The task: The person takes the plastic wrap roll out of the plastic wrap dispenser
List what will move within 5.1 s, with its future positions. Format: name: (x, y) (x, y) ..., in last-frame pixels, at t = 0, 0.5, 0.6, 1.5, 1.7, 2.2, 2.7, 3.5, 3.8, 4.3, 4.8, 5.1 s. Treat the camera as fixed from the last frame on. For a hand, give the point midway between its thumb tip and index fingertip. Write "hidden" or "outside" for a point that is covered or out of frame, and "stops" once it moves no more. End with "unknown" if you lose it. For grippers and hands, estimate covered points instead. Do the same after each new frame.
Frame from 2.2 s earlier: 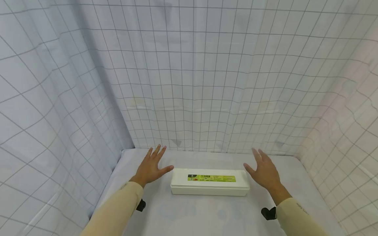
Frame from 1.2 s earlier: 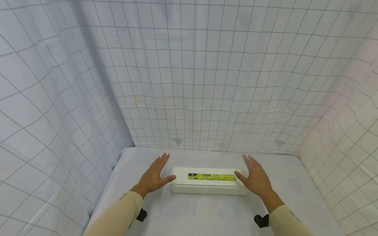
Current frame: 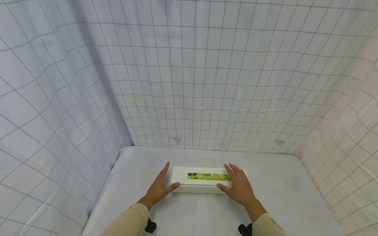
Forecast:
right hand: (215, 175) (205, 178) (203, 179) (201, 181) (202, 181) (203, 181) (206, 180) stops

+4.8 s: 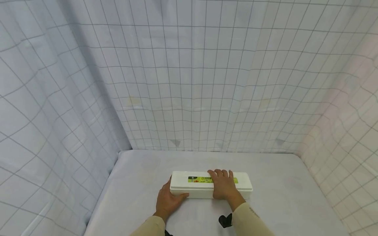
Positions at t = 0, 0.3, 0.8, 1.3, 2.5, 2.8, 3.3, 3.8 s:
white dispenser lid with green label: (211, 180) (212, 179) (213, 179) (213, 177) (218, 180) (221, 180) (229, 180) (239, 180)
right hand: (206, 182) (207, 181) (207, 181) (205, 180) (211, 181) (214, 181) (222, 180) (232, 180)

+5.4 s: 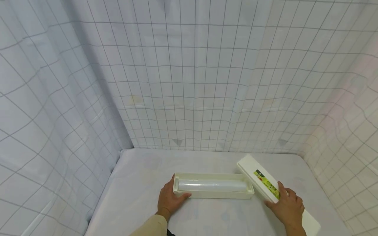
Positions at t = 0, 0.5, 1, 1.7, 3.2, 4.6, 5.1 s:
white dispenser lid with green label: (274, 191) (292, 199) (308, 201) (314, 204) stops
right hand: (266, 191) (287, 201) (303, 209) (307, 214) (300, 195) (236, 177) (221, 178)

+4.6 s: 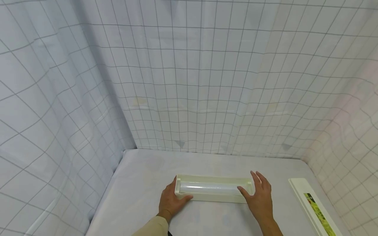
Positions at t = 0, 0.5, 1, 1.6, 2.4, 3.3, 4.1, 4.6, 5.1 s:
clear plastic wrap roll: (214, 189) (214, 189) (214, 189) (214, 188) (215, 188) (215, 188) (215, 187) (219, 185) (224, 184)
right hand: (239, 180) (224, 181) (218, 185) (216, 186) (215, 189) (215, 189) (216, 187) (220, 185) (225, 184)

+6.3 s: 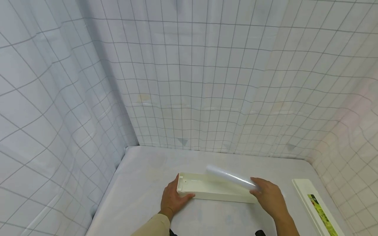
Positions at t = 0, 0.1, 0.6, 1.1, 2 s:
clear plastic wrap roll: (242, 182) (245, 182) (259, 183) (270, 187) (277, 195)
right hand: (245, 185) (247, 185) (262, 191) (274, 197) (280, 206)

